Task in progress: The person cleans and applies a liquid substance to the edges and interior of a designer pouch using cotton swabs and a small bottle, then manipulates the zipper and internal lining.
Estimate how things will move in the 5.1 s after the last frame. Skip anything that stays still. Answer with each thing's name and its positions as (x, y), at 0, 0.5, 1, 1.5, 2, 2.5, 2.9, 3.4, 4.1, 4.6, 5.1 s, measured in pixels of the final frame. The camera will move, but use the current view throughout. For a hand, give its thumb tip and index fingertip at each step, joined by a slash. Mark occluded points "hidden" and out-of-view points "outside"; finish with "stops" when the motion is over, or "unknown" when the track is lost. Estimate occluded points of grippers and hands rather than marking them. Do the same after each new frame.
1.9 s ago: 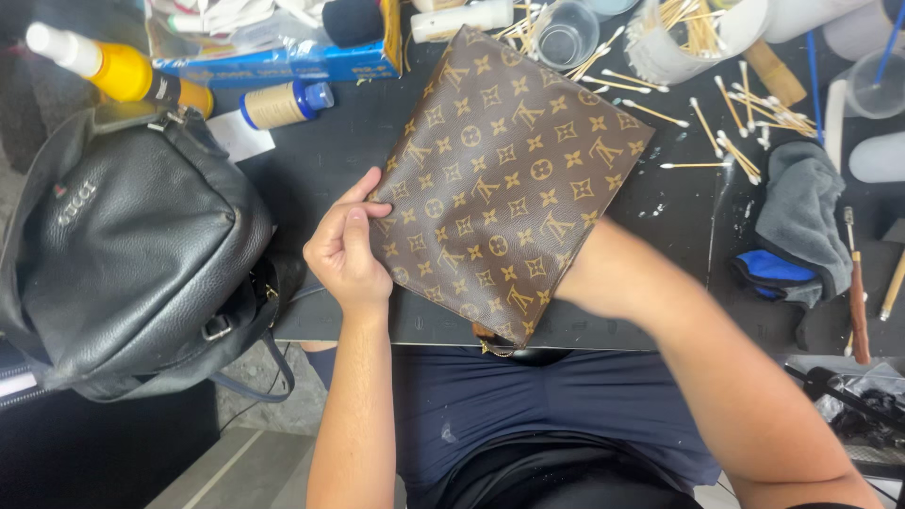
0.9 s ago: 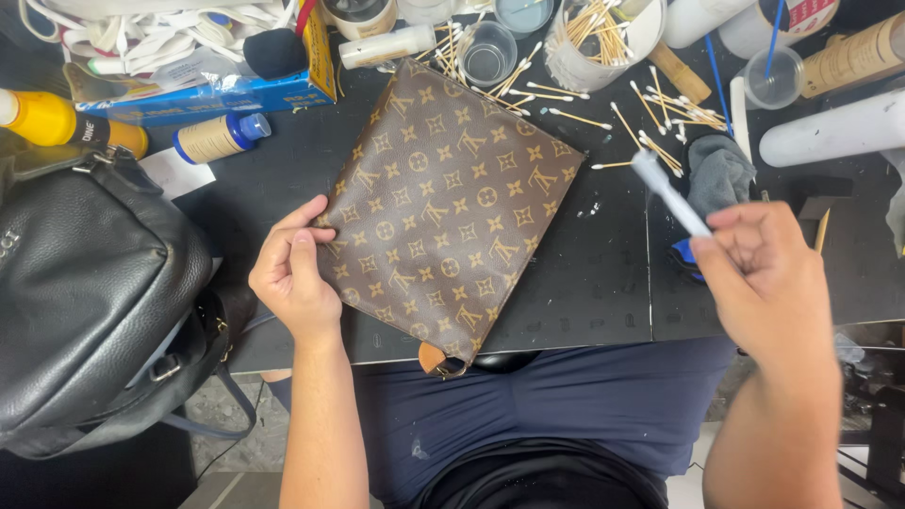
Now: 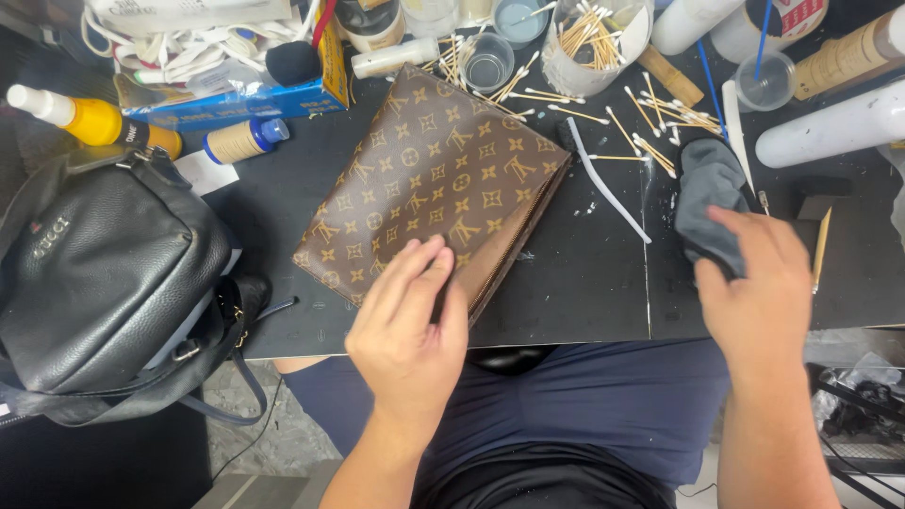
brown monogram pouch: (431, 191) (424, 186) (417, 175) (445, 211) (465, 265) (466, 267) (472, 266) (466, 273) (467, 283) (470, 280) (494, 245)
gray and blue cloth: (711, 202) (544, 185) hidden hidden hidden hidden hidden hidden hidden hidden hidden
left hand: (447, 271)/(445, 250) (450, 259)/(442, 238) (459, 266)/(460, 249) (363, 211)/(320, 157) (384, 191)/(359, 126) (387, 142)/(417, 147) (387, 145)/(414, 148) (387, 148)/(412, 155) (389, 155)/(399, 164) (389, 157)/(392, 169) (382, 157)/(383, 146)
right hand: (701, 258)/(714, 213) (482, 286)/(483, 220) (444, 207)/(441, 191) (460, 187)/(430, 185) (511, 224)/(475, 245) (471, 247)/(440, 266) (495, 213)/(465, 233) (467, 248)/(437, 267) (478, 276)/(449, 292) (464, 306)/(438, 323) (515, 237)/(487, 246)

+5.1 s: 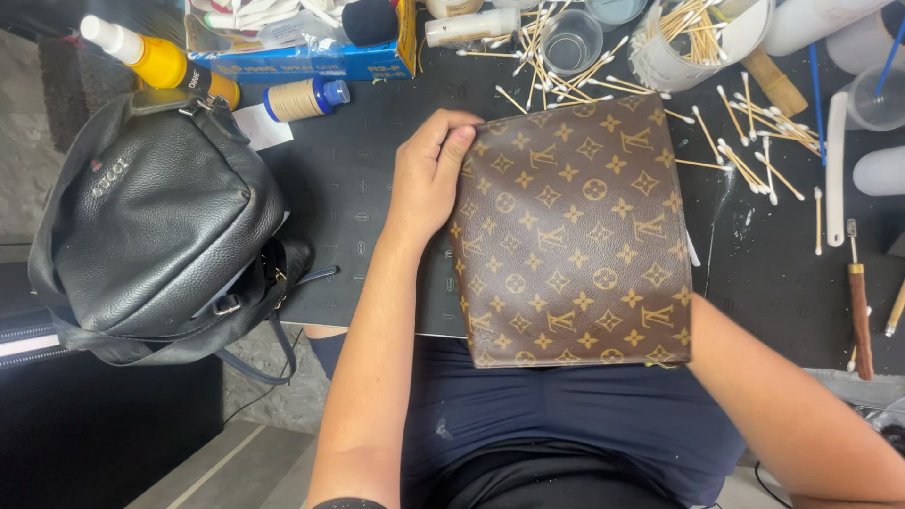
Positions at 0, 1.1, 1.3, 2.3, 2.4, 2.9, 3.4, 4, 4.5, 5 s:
brown monogram pouch: (573, 238) (555, 234) (532, 228) (515, 236) (510, 235) (471, 216) (441, 197) (437, 187) (441, 222) (474, 185)
gray and blue cloth: hidden hidden hidden (678, 248) (715, 243) (788, 272) stops
left hand: (471, 131)/(471, 119) (432, 302)/(471, 266) (424, 304)/(463, 269) (419, 294)/(432, 268) (403, 288)/(413, 267) (358, 260)/(353, 249) (360, 239)/(269, 201) (478, 271)/(414, 238) (429, 320)/(354, 271) (517, 344)/(355, 227)
right hand: (591, 231)/(557, 236) (541, 228)/(525, 224) (528, 208)/(510, 203) (647, 266)/(668, 263) (702, 270)/(723, 275) (590, 301)/(595, 237) (542, 246)/(532, 233) (566, 171)/(562, 165) (582, 168)/(578, 95) (597, 137)/(586, 108)

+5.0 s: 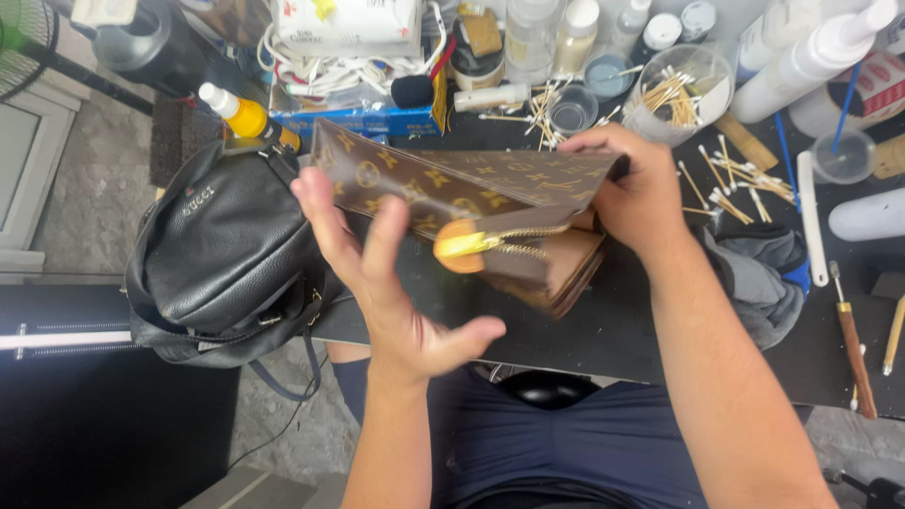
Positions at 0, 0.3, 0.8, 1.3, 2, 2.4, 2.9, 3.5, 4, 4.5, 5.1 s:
brown monogram pouch: (474, 212) (448, 192) (461, 172) (467, 177) (488, 185) (544, 178) (542, 195) (528, 282) (472, 268) (438, 246) (426, 245)
white toothbrush with dark bristles: (666, 231) (666, 231) (666, 231) (666, 231) (666, 231) (666, 231) (666, 231) (666, 231) (666, 231) (666, 231) (635, 202)
left hand: (501, 314)/(376, 205) (587, 391)/(596, 377) (533, 326)/(530, 312) (521, 334)/(522, 283) (545, 327)/(542, 318) (560, 356)/(554, 337) (416, 172)/(422, 111) (386, 269)/(432, 182) (355, 178)/(381, 156) (325, 167)/(352, 155) (313, 166)/(342, 155)
right hand: (576, 173)/(564, 148) (560, 195)/(551, 178) (565, 214)/(548, 199) (544, 230)/(542, 195) (578, 260)/(558, 272) (526, 279)/(524, 258) (477, 263)/(473, 238) (484, 310)/(474, 279) (489, 301)/(477, 267) (601, 294)/(593, 280) (632, 219)/(642, 206)

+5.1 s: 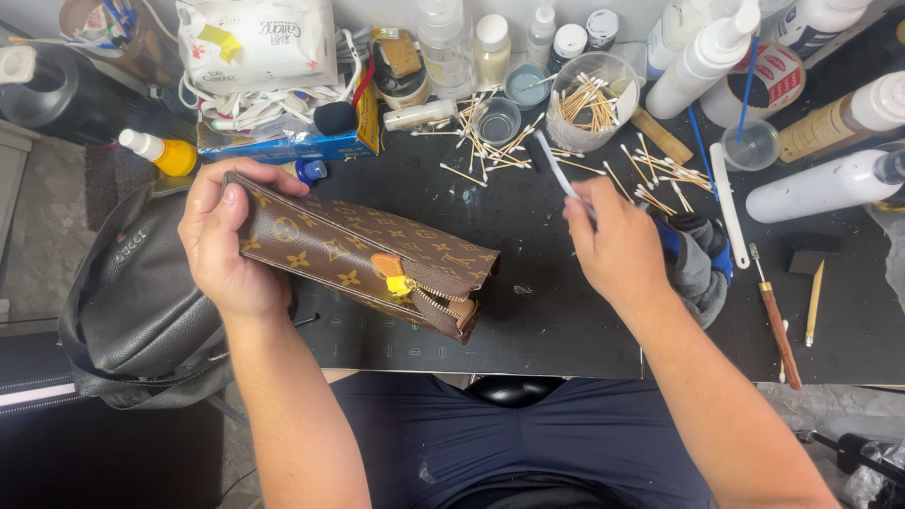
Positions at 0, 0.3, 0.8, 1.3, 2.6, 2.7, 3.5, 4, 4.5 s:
brown monogram pouch: (361, 254) (364, 258) (360, 256) (362, 255) (379, 264) (371, 261) (340, 277) (352, 382) (402, 268)
white toothbrush with dark bristles: (568, 191) (523, 135) (509, 137) (507, 140) hidden hidden (592, 266) (593, 258) (554, 274)
white plastic bottle: (693, 73) (693, 73) (693, 73) (693, 73) (693, 73) (693, 73) (693, 73) (693, 73) (700, 45)
white pump cap with dip tube: (738, 25) (738, 25) (738, 25) (738, 25) (738, 25) (738, 25) (738, 25) (738, 25) (739, 0)
left hand: (231, 190)/(265, 176) (235, 194)/(266, 176) (230, 194)/(261, 174) (232, 193)/(266, 173) (253, 195)/(282, 170) (248, 191)/(281, 169) (193, 221)/(227, 201) (260, 311)/(286, 280) (268, 299)/(304, 268)
right hand: (569, 207)/(578, 194) (539, 155)/(540, 144) (538, 155)/(537, 157) (530, 157)/(531, 158) (490, 313)/(478, 301) (511, 322)/(492, 294) (599, 280)/(592, 261) (602, 270)/(599, 253) (684, 86)/(749, 36)

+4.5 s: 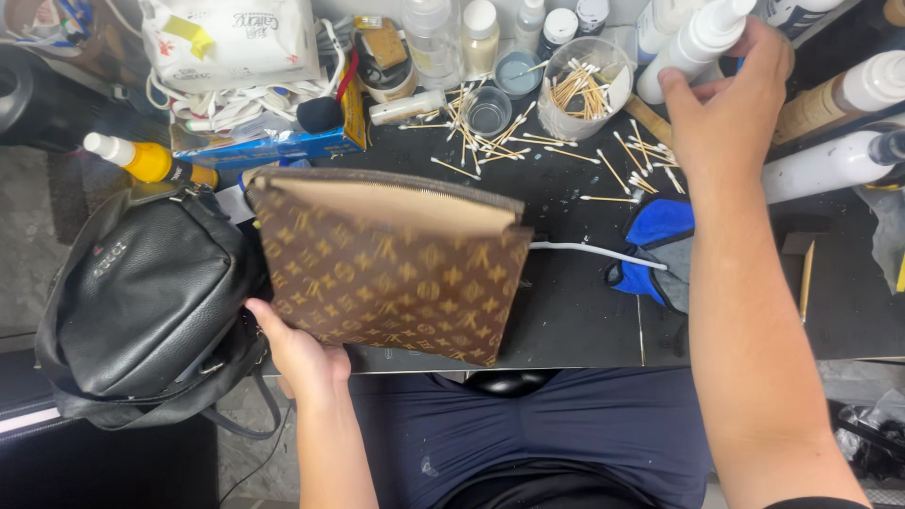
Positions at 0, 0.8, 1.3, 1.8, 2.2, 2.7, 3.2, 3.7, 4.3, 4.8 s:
brown monogram pouch: (389, 269) (406, 303) stops
white plastic bottle: (686, 57) (672, 130) (573, 198) (562, 198) stops
white pump cap with dip tube: (727, 11) (748, 81) (572, 160) (560, 167) (565, 169) (545, 164) (548, 160) (548, 159) (397, 151) (348, 191)
left hand: (251, 306)/(287, 272) (398, 311)/(350, 288) (585, 224)/(592, 149) (573, 215)/(536, 126) (580, 213)/(547, 115) (591, 163)/(523, 160) (593, 161)/(525, 157) (591, 161)/(523, 157) (432, 129)/(415, 128) (360, 190)/(335, 178)
right hand: (671, 80)/(737, 27) (631, 146)/(712, 92) (547, 227)/(576, 171) (525, 216)/(568, 161) (526, 215)/(565, 161) (523, 211)/(560, 165) (518, 220)/(550, 163) (521, 226)/(557, 159) (508, 223)/(547, 190) (507, 219)/(551, 184)

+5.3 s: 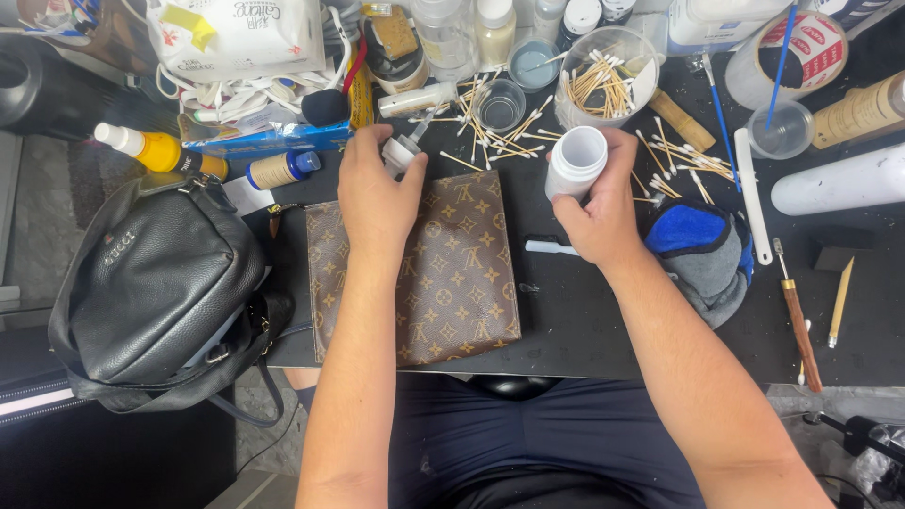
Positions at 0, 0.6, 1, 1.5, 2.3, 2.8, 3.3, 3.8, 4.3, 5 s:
white plastic bottle: (575, 165) (570, 136) (564, 126) (561, 121) (556, 123) (557, 138) (566, 146) (543, 168) (541, 185) (553, 185)
white pump cap with dip tube: (402, 151) (427, 145) (435, 138) (433, 135) (430, 132) (424, 130) (410, 156) (466, 151) (498, 145) (533, 139)
left hand: (422, 157)/(387, 133) (442, 158)/(410, 107) (448, 150)/(416, 109) (446, 146)/(414, 104) (443, 144)/(410, 101) (441, 139)/(406, 110) (416, 177)/(422, 127) (513, 185)/(470, 134) (539, 187)/(447, 46) (551, 186)/(510, 65)
right hand: (560, 193)/(589, 141) (562, 168)/(593, 112) (555, 161)/(582, 101) (556, 157)/(582, 101) (546, 156)/(577, 99) (544, 170)/(578, 113) (556, 172)/(584, 118) (531, 191)/(549, 145) (525, 208)/(553, 148) (549, 214)/(564, 151)

